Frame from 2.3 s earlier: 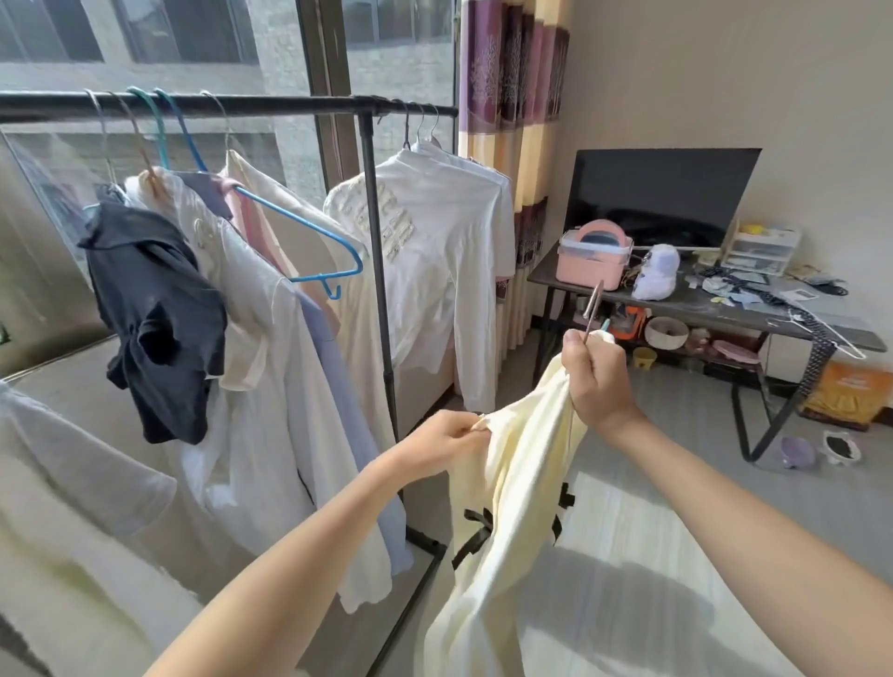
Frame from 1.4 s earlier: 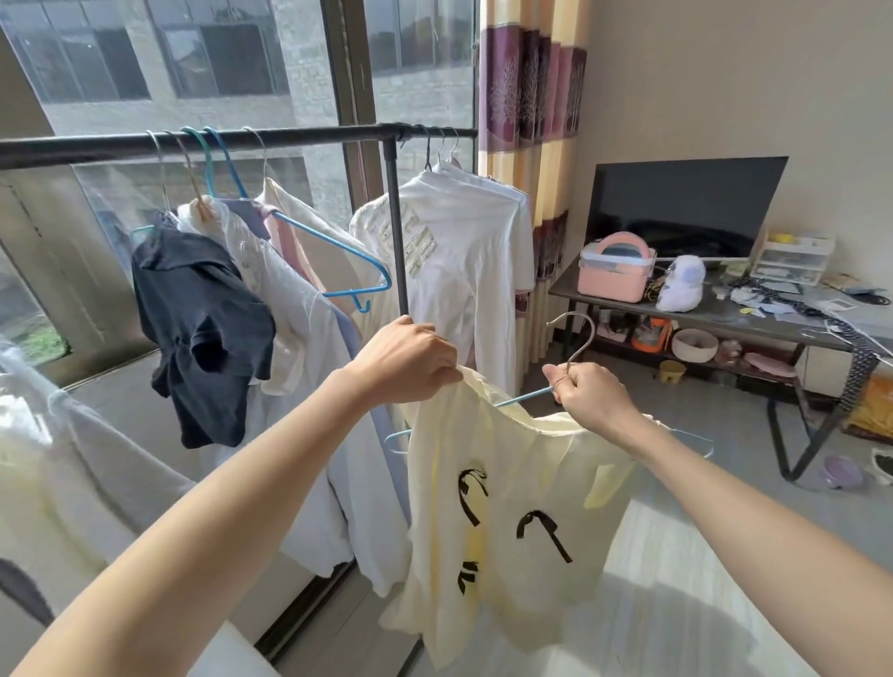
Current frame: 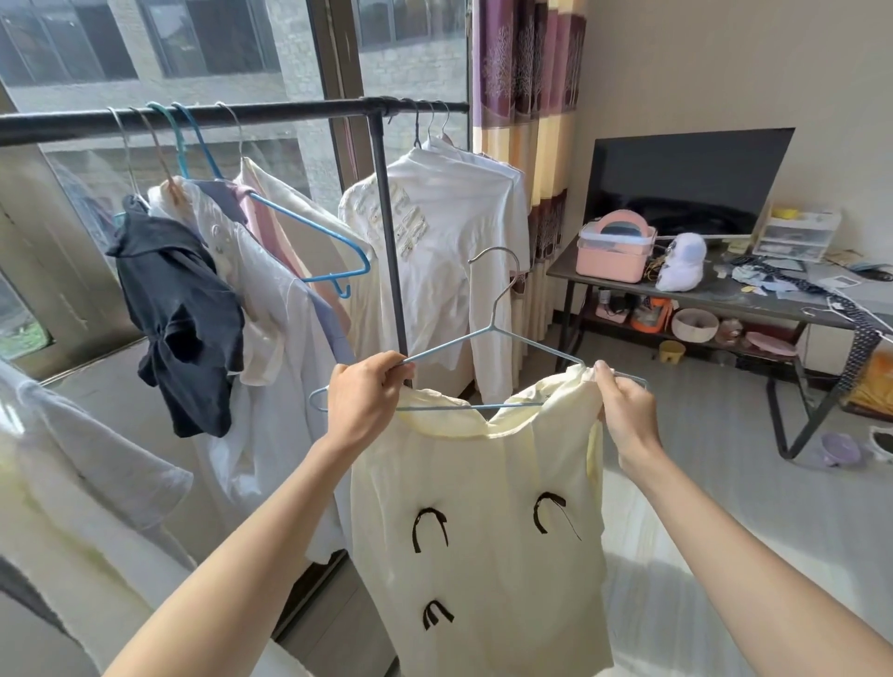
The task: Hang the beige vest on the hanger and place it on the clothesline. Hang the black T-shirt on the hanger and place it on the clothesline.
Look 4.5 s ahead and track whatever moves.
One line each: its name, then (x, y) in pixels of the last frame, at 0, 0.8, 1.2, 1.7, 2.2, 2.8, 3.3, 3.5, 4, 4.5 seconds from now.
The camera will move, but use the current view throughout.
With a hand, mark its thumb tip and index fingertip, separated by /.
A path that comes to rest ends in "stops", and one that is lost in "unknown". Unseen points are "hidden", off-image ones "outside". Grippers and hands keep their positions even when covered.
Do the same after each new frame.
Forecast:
beige vest with black bows: (481, 530) (488, 518) (475, 538) (444, 543) (268, 452) (84, 433) (105, 448) stops
light blue wire hanger: (488, 356) (471, 363) (488, 375) (386, 403) (108, 269) outside outside stops
black T-shirt: (177, 314) (177, 314) (177, 314) (177, 314) (177, 314) (177, 314) (169, 323) (196, 314) (195, 308) (379, 419)
white wire hanger: (137, 195) (137, 195) (137, 195) (137, 195) (137, 195) (137, 195) (129, 182) (143, 183) (142, 171) (359, 299)
left hand: (401, 362)/(405, 374) (393, 378)/(398, 385) (407, 379)/(412, 388) (328, 392)/(323, 392) (10, 315)/(13, 319) outside outside (37, 304)/(58, 312) (76, 305)/(71, 298) (320, 326)/(320, 316)
right hand: (596, 363)/(594, 397) (617, 362)/(612, 372) (568, 361)/(559, 360) (409, 389)/(403, 411) (156, 243)/(130, 264) outside (46, 198)/(34, 192) (137, 233)/(165, 216) (140, 207)/(151, 215) (389, 305)/(420, 314)

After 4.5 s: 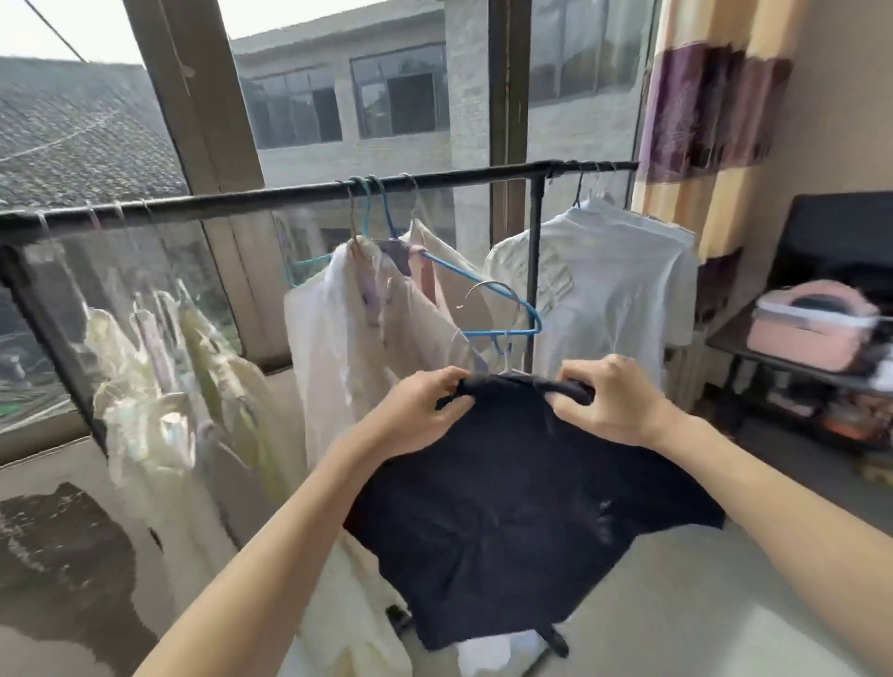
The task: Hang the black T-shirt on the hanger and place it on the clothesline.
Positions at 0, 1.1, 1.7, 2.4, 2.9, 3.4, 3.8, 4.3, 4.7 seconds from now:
black T-shirt: (509, 503) (760, 621) (701, 587) (673, 511) (681, 528) (726, 566) (713, 577) (706, 548) (730, 573)
white wire hanger: (509, 370) (777, 469) (769, 493) (707, 460) (749, 443) (759, 458) (773, 462) (803, 461) (776, 453)
left hand: (470, 396)/(469, 383) (681, 533)/(691, 500) (656, 467)/(627, 478) (643, 420)/(587, 395) (614, 419)/(591, 406) (619, 444)/(634, 445) (623, 434)/(618, 400) (570, 427)/(574, 416) (646, 429)/(649, 425)
right hand: (547, 392)/(579, 405) (789, 439)/(751, 429) (778, 469)/(782, 488) (710, 441)/(721, 453) (759, 412)/(767, 447) (776, 412)/(771, 436) (798, 414)/(787, 438) (843, 415)/(825, 442) (802, 402)/(793, 429)

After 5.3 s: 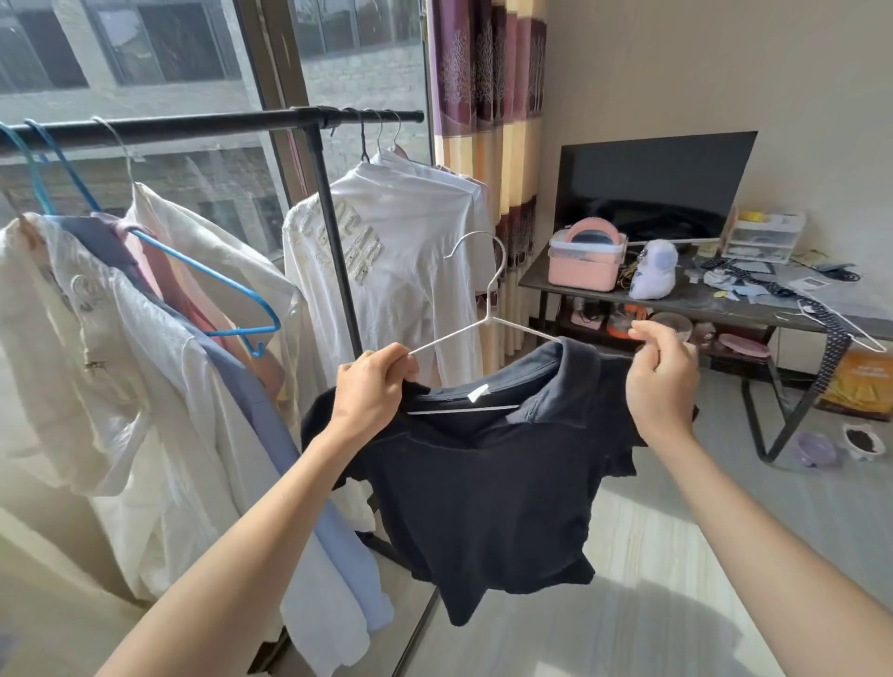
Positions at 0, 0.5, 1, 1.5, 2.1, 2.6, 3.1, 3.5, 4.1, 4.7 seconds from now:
black T-shirt: (481, 468) (473, 437) (461, 456) (441, 464) (485, 491) (505, 535) (411, 596) (259, 612) (291, 574) (42, 644)
white wire hanger: (486, 349) (453, 339) (426, 337) (457, 358) (491, 361) (450, 458) (286, 513) (71, 482) (162, 460) outside
left hand: (399, 357)/(411, 375) (403, 340)/(410, 355) (376, 331)/(387, 349) (408, 345)/(414, 363) (425, 401)/(393, 348) (346, 475)/(346, 484) (156, 472)/(147, 471) outside outside outside
right hand: (650, 348)/(628, 324) (634, 357)/(622, 375) (660, 362)/(640, 361) (582, 338)/(566, 320) (505, 330)/(496, 345) (454, 438)/(466, 462) (277, 489)/(307, 503) (74, 457)/(68, 487) (151, 437)/(144, 456) outside

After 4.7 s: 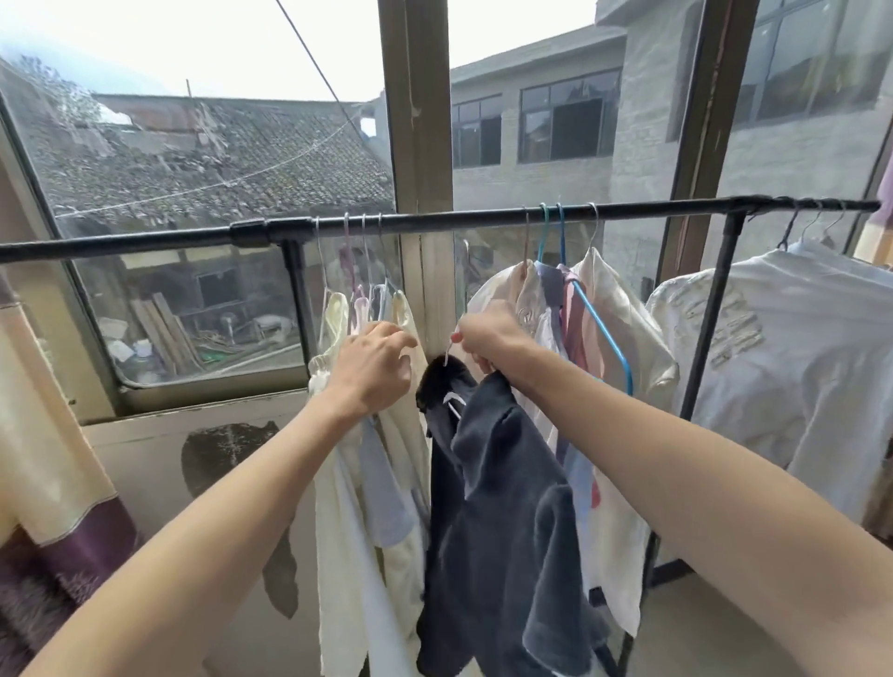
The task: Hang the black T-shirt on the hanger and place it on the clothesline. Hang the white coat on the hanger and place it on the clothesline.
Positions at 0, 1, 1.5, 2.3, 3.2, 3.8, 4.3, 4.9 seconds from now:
black T-shirt: (502, 523) (432, 425) (445, 418) stops
white wire hanger: (458, 356) (413, 305) (399, 296) stops
white hooded zip coat: (509, 314) (509, 314) (515, 391) (543, 393) (747, 622) outside outside outside
rose-gold metal hanger: (525, 268) (525, 268) (529, 266) (580, 262) (779, 433) (884, 650) outside (832, 566)
left hand: (404, 351)/(415, 338) (388, 308)/(388, 286) (443, 330)/(432, 315) (435, 332)/(418, 316) (636, 501)/(646, 519) (704, 428)/(693, 418) (703, 514)/(673, 518) (671, 476)/(657, 497)
right hand: (469, 334)/(456, 340) (407, 275)/(399, 298) (534, 289)/(540, 274) (596, 278)/(589, 262) (833, 462)/(817, 447) outside outside (851, 573)/(837, 548)

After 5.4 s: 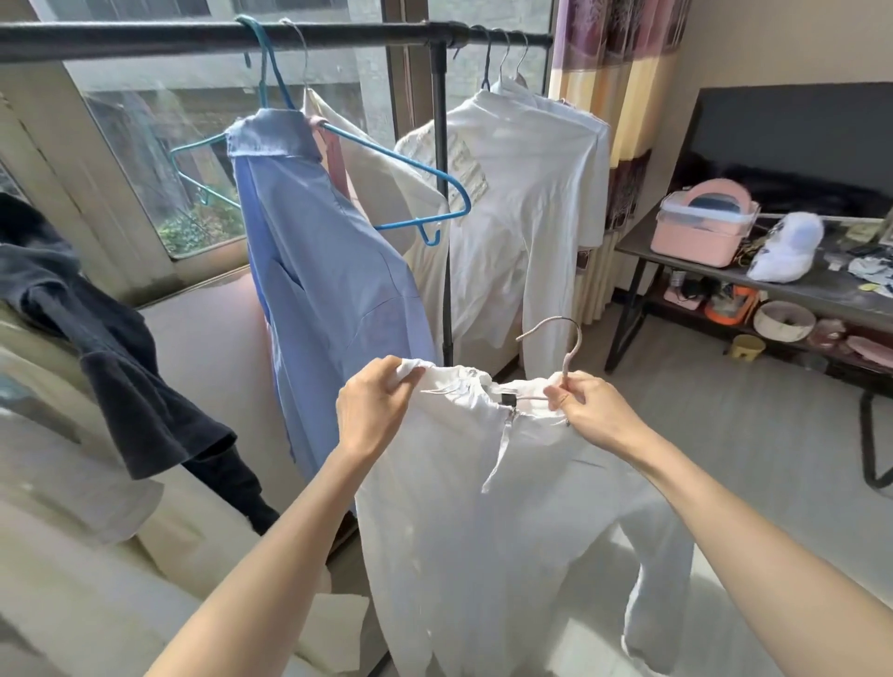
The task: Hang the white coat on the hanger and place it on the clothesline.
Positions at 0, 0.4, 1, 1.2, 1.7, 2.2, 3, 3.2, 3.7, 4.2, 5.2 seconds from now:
white hooded zip coat: (509, 516) (499, 517) (528, 545) (526, 526) (527, 516) (490, 501) (487, 469) (492, 481) (522, 486) (536, 503) (531, 496)
rose-gold metal hanger: (558, 391) (560, 390) (549, 406) (562, 382) (555, 367) (512, 330) (491, 308) (523, 331) (604, 334) (637, 340) (583, 339)
left hand: (415, 364)/(399, 387) (414, 367)/(408, 369) (400, 341)/(411, 360) (437, 394)/(440, 397) (464, 374)/(472, 381) (459, 334)/(445, 355) (439, 328)/(438, 339) (465, 344)/(459, 356) (427, 372)/(378, 328) (394, 352)/(400, 369) (504, 359)/(510, 341)
right hand: (543, 385)/(549, 410) (544, 380)/(557, 409) (533, 400)/(539, 424) (546, 371)/(559, 405) (538, 357)/(552, 389) (631, 359)/(613, 343) (655, 414)/(656, 397) (599, 348)/(588, 324) (608, 299)/(594, 323) (639, 309)/(630, 337) (572, 303)/(578, 336)

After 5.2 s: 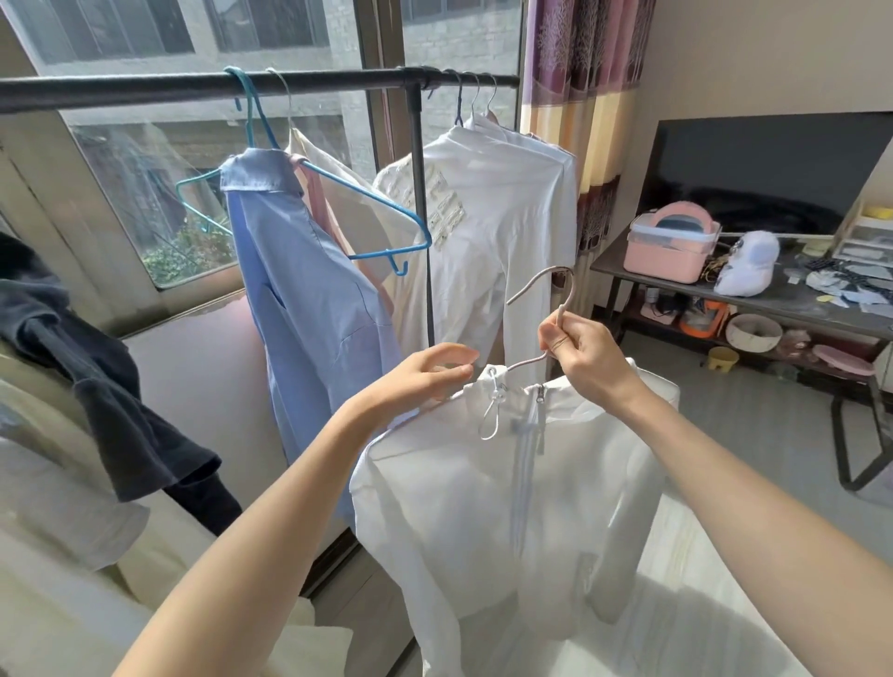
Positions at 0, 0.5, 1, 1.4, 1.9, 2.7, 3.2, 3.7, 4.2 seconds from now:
white hooded zip coat: (509, 503) (504, 511) (507, 511) (506, 493) (484, 492) (461, 516) (445, 508) (339, 411) (198, 388)
rose-gold metal hanger: (551, 352) (544, 348) (556, 343) (549, 340) (495, 333) (466, 344) (386, 341) (200, 201) (21, 190)
left hand: (480, 373)/(485, 357) (462, 374)/(465, 369) (388, 397)/(380, 411) (409, 394)/(393, 352) (443, 351)/(442, 368) (412, 356)/(419, 365) (335, 350)/(346, 343) (124, 253)/(101, 238) (6, 272)/outside
right hand: (540, 320)/(546, 349) (532, 318)/(538, 348) (552, 313)/(550, 340) (542, 313)/(539, 337) (556, 319)/(535, 331) (531, 373)/(519, 365) (437, 351)/(436, 370) (230, 201)/(220, 234) (48, 193)/(51, 227)

